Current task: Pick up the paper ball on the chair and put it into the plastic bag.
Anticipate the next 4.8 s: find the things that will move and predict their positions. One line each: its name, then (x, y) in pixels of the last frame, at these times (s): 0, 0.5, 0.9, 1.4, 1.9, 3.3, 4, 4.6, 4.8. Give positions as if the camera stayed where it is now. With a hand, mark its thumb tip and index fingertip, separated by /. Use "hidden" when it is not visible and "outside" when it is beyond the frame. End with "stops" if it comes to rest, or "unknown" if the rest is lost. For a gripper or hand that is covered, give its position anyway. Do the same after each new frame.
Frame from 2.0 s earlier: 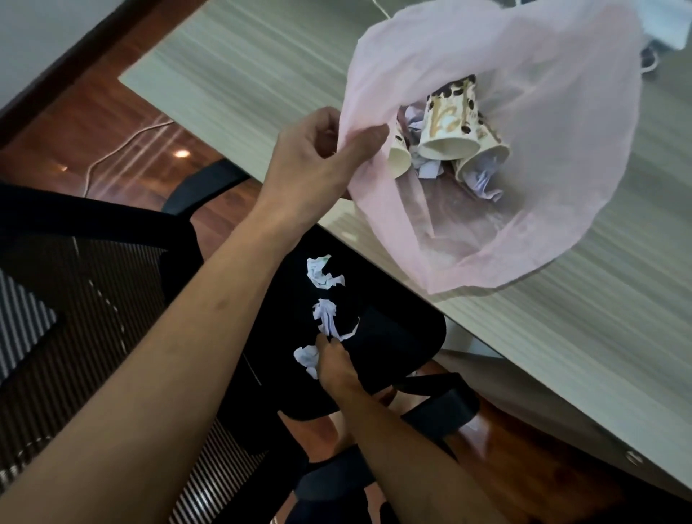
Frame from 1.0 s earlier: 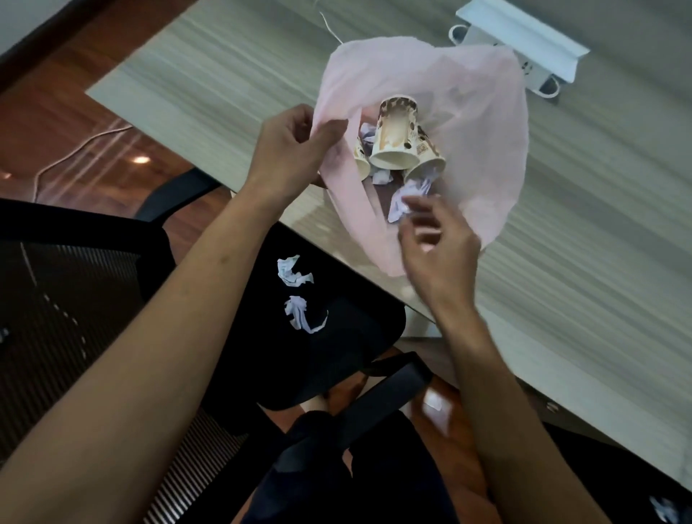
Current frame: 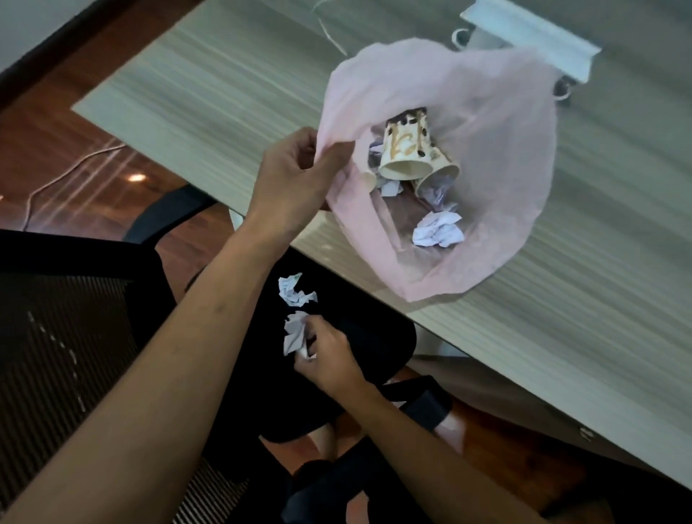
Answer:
pink plastic bag: (441, 164) (424, 166) (432, 159) (454, 173) (453, 167) (424, 170) (429, 173) stops
crumpled white paper ball: (297, 334) (408, 188) (390, 206) (390, 206) (390, 206) hidden hidden hidden hidden
crumpled white paper ball: (294, 291) (294, 291) (294, 291) (288, 284) (294, 320) (420, 216) hidden hidden hidden
black mesh office chair: (216, 378) (216, 378) (216, 378) (216, 378) (216, 378) (216, 378) (216, 378) (215, 362) (214, 356)
left hand: (342, 143)/(340, 156) (348, 118)/(345, 131) (346, 115)/(345, 131) (352, 135)/(350, 148) (349, 141)/(352, 150) (378, 182)/(333, 168) outside outside outside
right hand: (298, 356)/(299, 326) (401, 230)/(425, 183) (341, 294)/(345, 318) (286, 314)/(279, 286) (305, 329)/(294, 300) (435, 245)/(435, 223) (203, 457)/(247, 397) outside outside

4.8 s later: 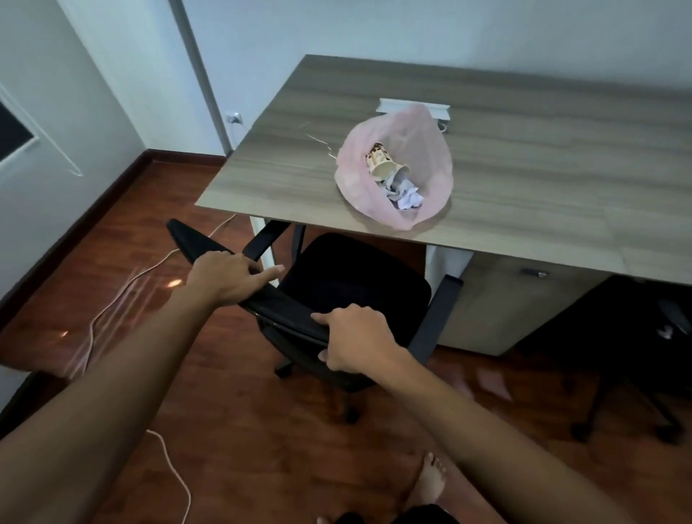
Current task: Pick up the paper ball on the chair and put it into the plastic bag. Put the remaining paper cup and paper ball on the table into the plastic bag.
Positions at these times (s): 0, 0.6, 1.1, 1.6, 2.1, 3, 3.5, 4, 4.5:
pink plastic bag: (395, 169) (395, 169) (395, 169) (395, 169) (395, 169) (505, 136) outside outside outside
crumpled white paper ball: (409, 197) (409, 197) (409, 197) (409, 197) (409, 197) (519, 161) outside outside outside
black mesh office chair: (319, 303) (340, 290) (345, 267) (348, 265) (353, 268) (353, 268) hidden hidden hidden
left hand: (285, 268)/(259, 279) (341, 229)/(296, 249) (360, 188)/(317, 214) (355, 180)/(319, 212) (382, 145)/(343, 128) (501, 68)/(497, 74) (691, 77)/(689, 86) outside outside
right hand: (318, 346)/(310, 304) (372, 291)/(366, 260) (395, 240)/(390, 218) (396, 236)/(394, 214) (436, 182)/(441, 206) (570, 141)/(572, 144) outside outside outside

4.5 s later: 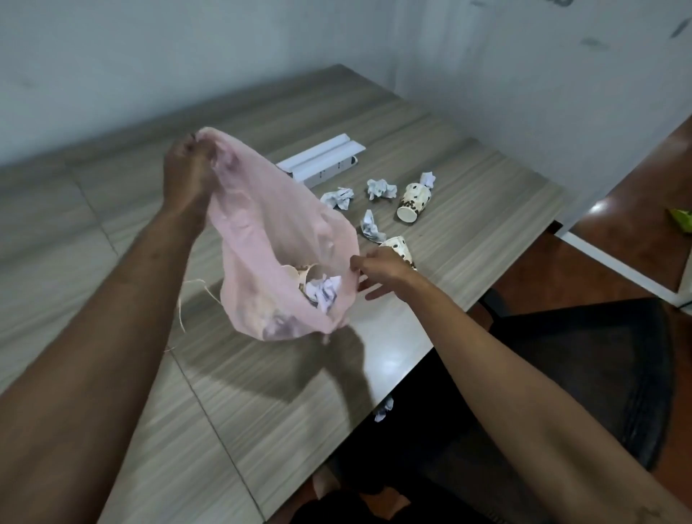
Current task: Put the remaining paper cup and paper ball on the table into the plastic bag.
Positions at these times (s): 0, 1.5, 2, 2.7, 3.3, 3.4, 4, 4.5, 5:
pink plastic bag: (281, 243) (306, 246) (306, 248) (311, 241) (312, 248) (313, 249) (327, 247) (358, 252) (287, 247)
crumpled white paper ball: (322, 291) (333, 301) (333, 301) (333, 301) (333, 301) (333, 301) (333, 301) (333, 301) (322, 266)
patterned paper cup: (398, 252) (368, 199) (309, 232) (307, 237) (307, 237) (307, 237) (307, 237) (307, 237) (281, 244)
crumpled white paper ball: (371, 226) (371, 226) (371, 226) (371, 226) (398, 238) (399, 241) (347, 236) hidden hidden
left hand: (208, 142)/(216, 155) (265, 150)/(268, 160) (284, 156)/(289, 164) (287, 151)/(291, 161) (277, 172)/(282, 181) (280, 170)/(283, 181) (311, 156)/(318, 161) (316, 169)/(327, 183) (190, 178)/(207, 199)
right hand: (352, 265)/(352, 271) (388, 215)/(395, 209) (317, 247)/(338, 246) (374, 218)/(380, 217) (389, 251)/(383, 251) (387, 253)/(382, 251) (357, 233)/(350, 236) (398, 262)/(415, 246) (356, 221)/(357, 219)

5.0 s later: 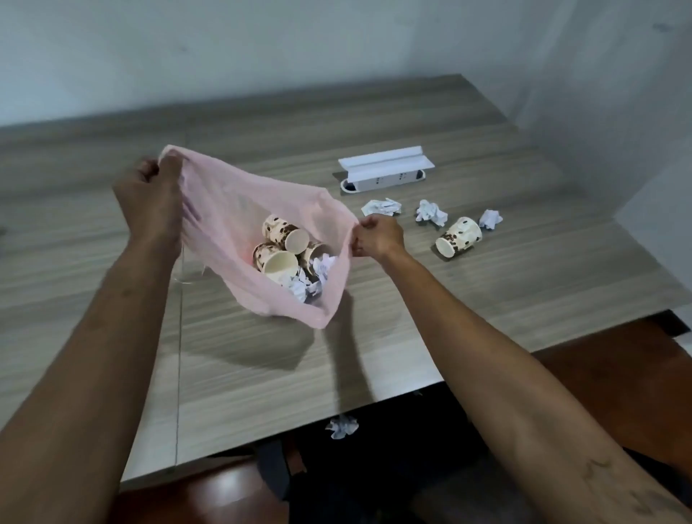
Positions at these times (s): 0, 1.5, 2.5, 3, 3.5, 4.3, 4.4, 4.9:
pink plastic bag: (270, 238) (350, 254) (404, 251) (402, 260) (401, 256) (395, 259) (403, 257) (391, 251)
crumpled white paper ball: (324, 268) (389, 291) stops
patterned paper cup: (285, 234) (401, 231) stops
crumpled white paper ball: (382, 207) (396, 213) (393, 251) (390, 276) hidden hidden hidden hidden
patterned paper cup: (458, 237) (458, 237) (456, 239) (466, 250) (434, 250) (404, 237) stops
left hand: (174, 152)/(176, 173) (314, 190)/(319, 195) (390, 178)/(393, 184) (374, 189)/(379, 196) (378, 178)/(389, 188) (383, 179)/(385, 188) stops
right hand: (358, 236)/(355, 234) (391, 216)/(390, 201) (470, 244)/(460, 213) (476, 256)/(470, 236) (434, 249)/(437, 244) (434, 210)/(438, 222) (441, 212)/(445, 219) (422, 218)/(421, 202)

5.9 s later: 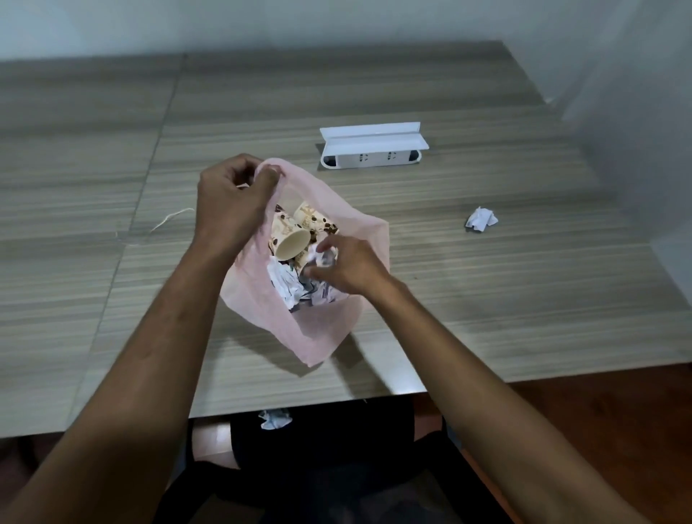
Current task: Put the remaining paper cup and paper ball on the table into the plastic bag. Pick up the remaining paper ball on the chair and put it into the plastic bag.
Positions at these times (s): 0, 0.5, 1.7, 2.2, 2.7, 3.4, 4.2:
pink plastic bag: (306, 263) (310, 261) (321, 256) (308, 259) (308, 267) (307, 251) (307, 251)
crumpled white paper ball: (322, 257) (332, 268) hidden hidden hidden hidden hidden
crumpled white paper ball: (481, 219) (481, 219) (442, 247) (356, 241) hidden hidden hidden
left hand: (271, 167)/(277, 180) (310, 169)/(314, 177) (334, 156)/(339, 167) (268, 161)/(273, 170) (281, 178)/(277, 183) (236, 330)/(231, 275) outside
right hand: (308, 271)/(318, 251) (397, 207)/(397, 214) (438, 252)/(441, 240) (350, 245)/(364, 233) (301, 264)/(298, 254) (339, 354)/(341, 375) outside

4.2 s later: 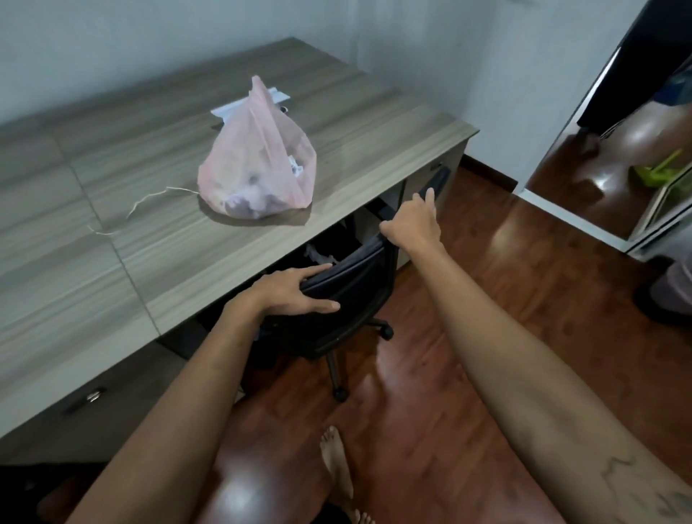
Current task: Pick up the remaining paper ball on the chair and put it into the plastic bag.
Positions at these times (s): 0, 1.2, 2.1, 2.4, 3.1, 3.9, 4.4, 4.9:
pink plastic bag: (257, 160) (257, 160) (257, 160) (251, 160) (240, 187) (254, 206) (261, 210) (250, 197)
black mesh office chair: (341, 286) (377, 326) (418, 361) stops
crumpled white paper ball: (291, 314) (291, 314) (291, 314) (291, 314) (291, 314) (291, 314) (283, 320) (303, 273)
left hand: (343, 306)/(335, 264) (425, 402)/(410, 349) (257, 133)/(253, 138) (268, 136)/(245, 136) (148, 131)/(152, 138) (207, 146)/(212, 153) (208, 155)/(214, 164) (191, 135)/(194, 137)
right hand: (384, 223)/(402, 218) (427, 276)/(455, 271) (290, 188)/(306, 181) (268, 205)/(270, 207) (263, 212)/(263, 213) (291, 263)/(288, 269) (270, 317)/(283, 308) (284, 259)/(298, 261)

